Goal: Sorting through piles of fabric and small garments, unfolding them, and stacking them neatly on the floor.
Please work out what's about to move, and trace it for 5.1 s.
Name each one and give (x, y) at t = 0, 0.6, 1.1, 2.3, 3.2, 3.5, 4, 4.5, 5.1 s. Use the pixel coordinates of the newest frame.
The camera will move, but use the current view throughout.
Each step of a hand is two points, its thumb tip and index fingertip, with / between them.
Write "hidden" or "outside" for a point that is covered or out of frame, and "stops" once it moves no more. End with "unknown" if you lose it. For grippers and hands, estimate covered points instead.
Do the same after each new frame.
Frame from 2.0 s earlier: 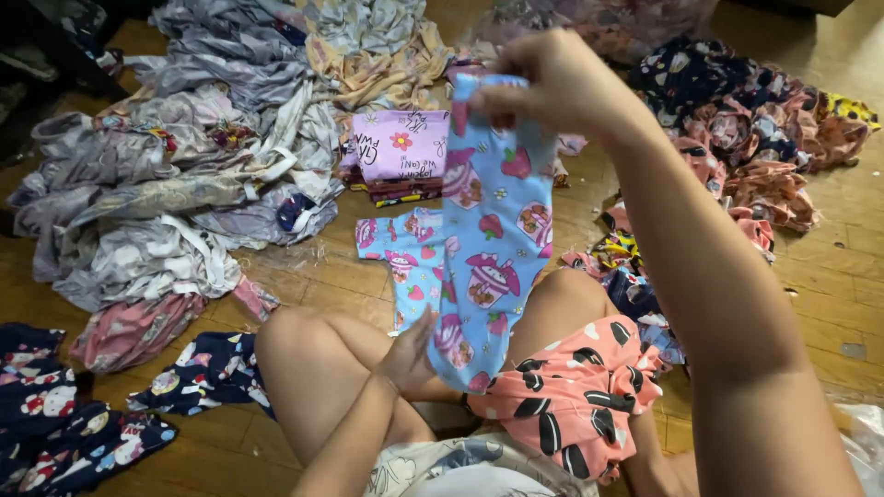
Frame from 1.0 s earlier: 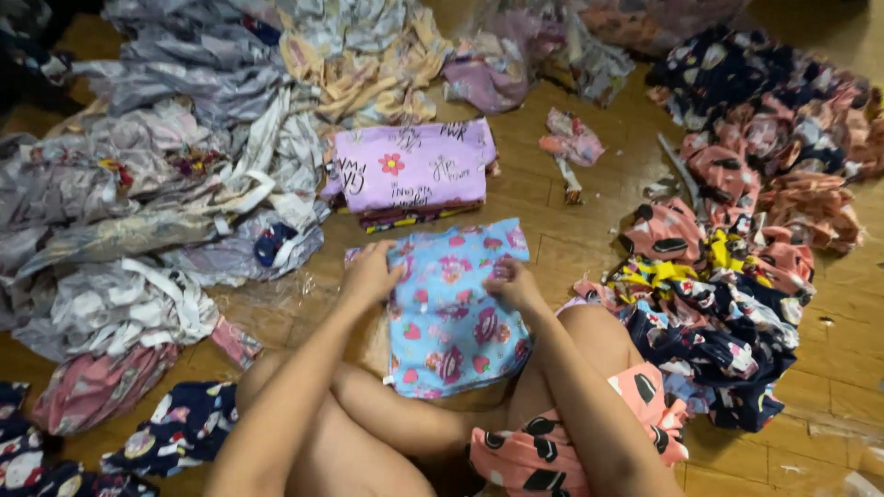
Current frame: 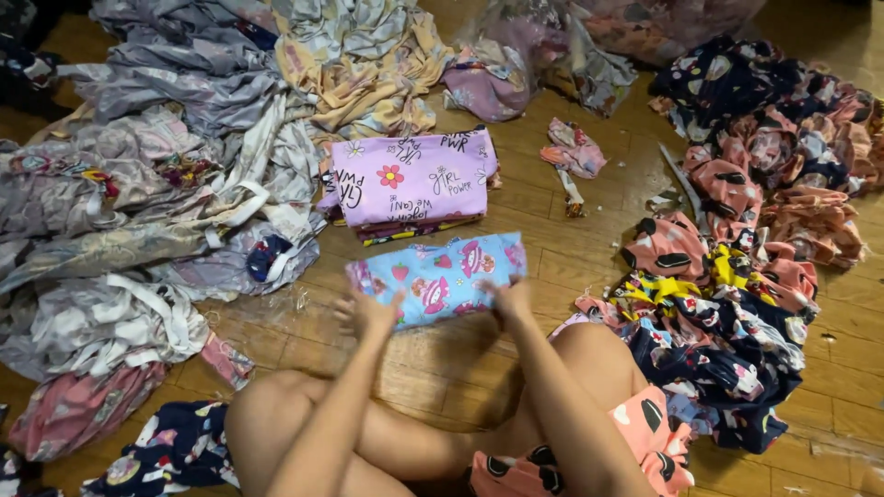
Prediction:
light blue printed shirt: (439, 279) (408, 159) (402, 145) (414, 158) stops
pink cookie-print shirt: (666, 246) (666, 246) (666, 246) (666, 246) (666, 246) (666, 246) (666, 246) (672, 248) (554, 297)
left hand: (405, 288)/(344, 279) (360, 170)/(294, 144) (389, 163)/(385, 153) (351, 182)/(354, 184) (352, 194)/(361, 178) (366, 219)/(365, 180) (363, 223)/(370, 194) (378, 226)/(368, 193) (467, 281)/(469, 264)
right hand: (481, 281)/(505, 278) (471, 180)/(506, 160) (411, 166)/(410, 156) (506, 256)/(510, 248) (507, 252)/(507, 244) (506, 251)/(508, 245) (506, 250)/(508, 245) (690, 240)/(702, 243) (631, 292)/(622, 280)

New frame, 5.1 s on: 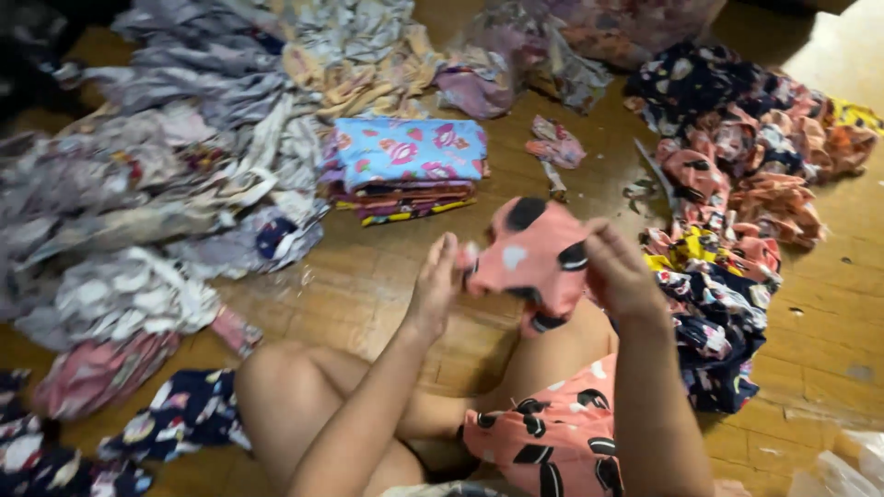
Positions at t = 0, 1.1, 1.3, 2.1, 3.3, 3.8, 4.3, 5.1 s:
pink cookie-print shirt: (532, 260) (490, 316) (448, 325) (437, 321) (303, 445) (303, 439) (289, 367) (441, 288)
left hand: (453, 244)/(456, 235) (426, 295)/(442, 297) (422, 290)/(445, 302) (404, 367)/(385, 365) (267, 464)/(263, 440) outside (112, 447)/(92, 423) (366, 338)/(372, 334)
right hand: (596, 246)/(589, 237) (558, 282)/(558, 275) (536, 303)/(544, 301) (542, 264)/(549, 262) (385, 369)/(381, 360) (396, 397)/(394, 396) (529, 264)/(540, 256) (550, 313)/(547, 302)

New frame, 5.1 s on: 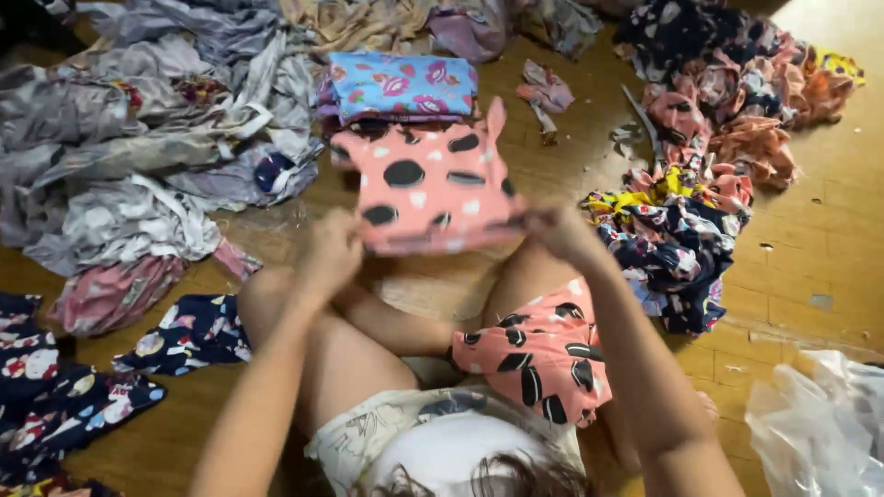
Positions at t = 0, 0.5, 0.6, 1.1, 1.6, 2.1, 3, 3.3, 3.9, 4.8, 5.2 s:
pink cookie-print shirt: (431, 186) (433, 231) stops
pink cookie-print shorts: (541, 352) (560, 349) (578, 335) (665, 303) (773, 215) (587, 303) (470, 272) (448, 284) (457, 256) (425, 346) (422, 251)
left hand: (358, 244)/(363, 241) (469, 352)/(470, 348) (464, 321)/(468, 316) (474, 405)/(503, 399) (507, 234)/(505, 213) (511, 327)/(526, 323) (471, 235)/(456, 224) (428, 253)/(407, 252) (382, 205)/(358, 196) (404, 177)/(415, 147) (436, 222)/(423, 162)
right hand: (532, 233)/(530, 224) (620, 299)/(618, 285) (672, 278)/(667, 276) (871, 232)/(856, 227) outside (679, 231)/(659, 228) (510, 234)/(503, 216) (466, 269)/(461, 241) (521, 177)/(559, 178) (452, 236)/(442, 206) (434, 252)/(464, 191)

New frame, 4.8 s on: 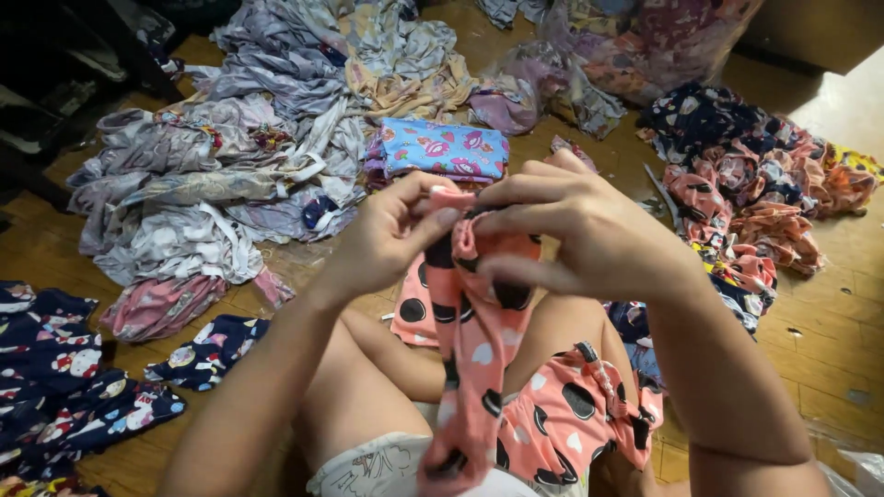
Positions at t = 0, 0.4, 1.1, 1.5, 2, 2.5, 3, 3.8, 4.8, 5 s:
pink cookie-print shirt: (416, 304) (416, 304) (416, 304) (416, 304) (416, 304) (466, 168) (466, 202) (416, 70) (415, 124) (424, 135)
pink cookie-print shorts: (472, 324) (477, 253) (498, 264) (468, 334) (459, 262) hidden hidden hidden hidden hidden
left hand: (450, 221)/(461, 198) (471, 261)/(466, 211) (431, 321)/(466, 321) (454, 339)/(462, 316) (413, 281)/(404, 272) (413, 264)/(410, 258) (433, 260)/(414, 257) (385, 193)/(375, 179) (387, 215)/(389, 211) (390, 218)/(392, 216)
right hand: (487, 267)/(482, 244) (474, 276)/(501, 231) (510, 183)/(513, 164) (488, 291)/(487, 273) (498, 284)/(509, 279) (512, 262)/(515, 265) (491, 263)/(496, 266) (456, 166)/(457, 146) (412, 192)/(424, 144) (419, 204)/(424, 144)

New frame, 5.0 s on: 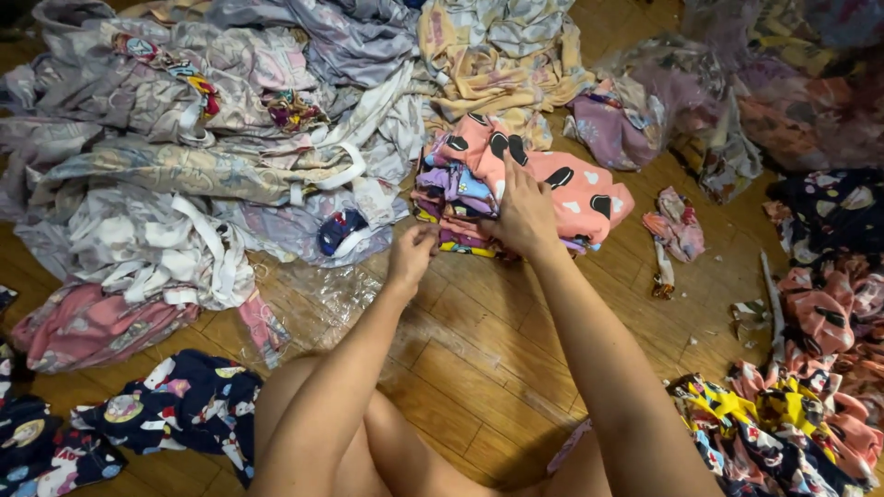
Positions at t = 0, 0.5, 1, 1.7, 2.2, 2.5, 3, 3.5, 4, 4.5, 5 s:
pink cookie-print shirt: (539, 182) (545, 178) (532, 192) (534, 309) stops
stack of folded printed garments: (483, 221) (483, 221) (508, 223) (512, 316) (520, 334) stops
thin pale fabric strip: (663, 271) (663, 271) (663, 271) (666, 257) (786, 313) (732, 335) (640, 364) (607, 417) (633, 413) (573, 353) (591, 363)
left hand: (436, 233)/(439, 228) (437, 225)/(433, 223) (510, 162)/(508, 147) (509, 281)/(511, 252) (651, 334)/(658, 289) (682, 349)/(691, 333) (571, 388)/(569, 399) (558, 474)/(549, 469) outside (529, 421)/(534, 434) (541, 469)/(544, 483)
right hand: (479, 228)/(509, 152) (473, 237)/(504, 156) (535, 155)/(534, 166) (672, 269)/(664, 285) (840, 306)/(829, 287) (787, 351)/(784, 324) (724, 332)/(708, 338) (693, 353)/(695, 357) (726, 254)/(725, 264) (630, 282)/(624, 243) (658, 220)/(664, 209)

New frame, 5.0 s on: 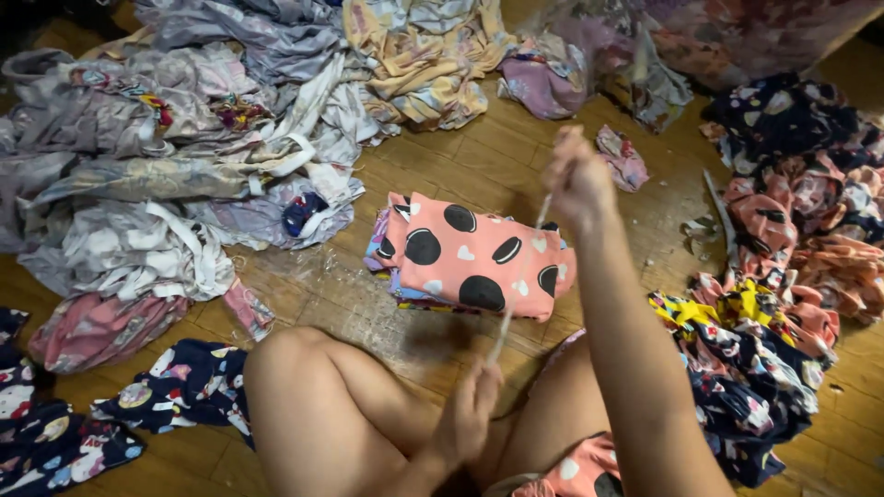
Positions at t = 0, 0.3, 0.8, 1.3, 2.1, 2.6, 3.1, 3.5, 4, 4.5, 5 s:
pink cookie-print shirt: (477, 257) (477, 257) (459, 282) hidden hidden hidden hidden hidden hidden hidden hidden
stack of folded printed garments: (467, 276) (467, 276) (463, 291) (499, 293) (485, 319) (471, 322) (451, 304) (455, 312) (461, 327) stops
thin pale fabric strip: (522, 276) (484, 270) (475, 282) hidden hidden hidden hidden hidden (465, 304) stops
left hand: (494, 374)/(501, 388) (491, 374)/(500, 378) (443, 328)/(440, 320) (441, 292)/(447, 274) (412, 330)/(403, 330) (408, 315)/(411, 306) (399, 262)/(400, 273) (452, 267)/(447, 269) (450, 293)/(446, 300) (457, 298)/(452, 301) (448, 296)/(451, 293)
right hand: (561, 145)/(564, 134) (494, 129)/(489, 123) (458, 239)/(462, 235) (537, 263)/(532, 251) (521, 307)/(515, 305) (516, 310)/(531, 276) (502, 309)/(498, 300) (455, 365)/(442, 360) (469, 304)/(463, 291) (450, 296)/(445, 306) (458, 294)/(453, 301)

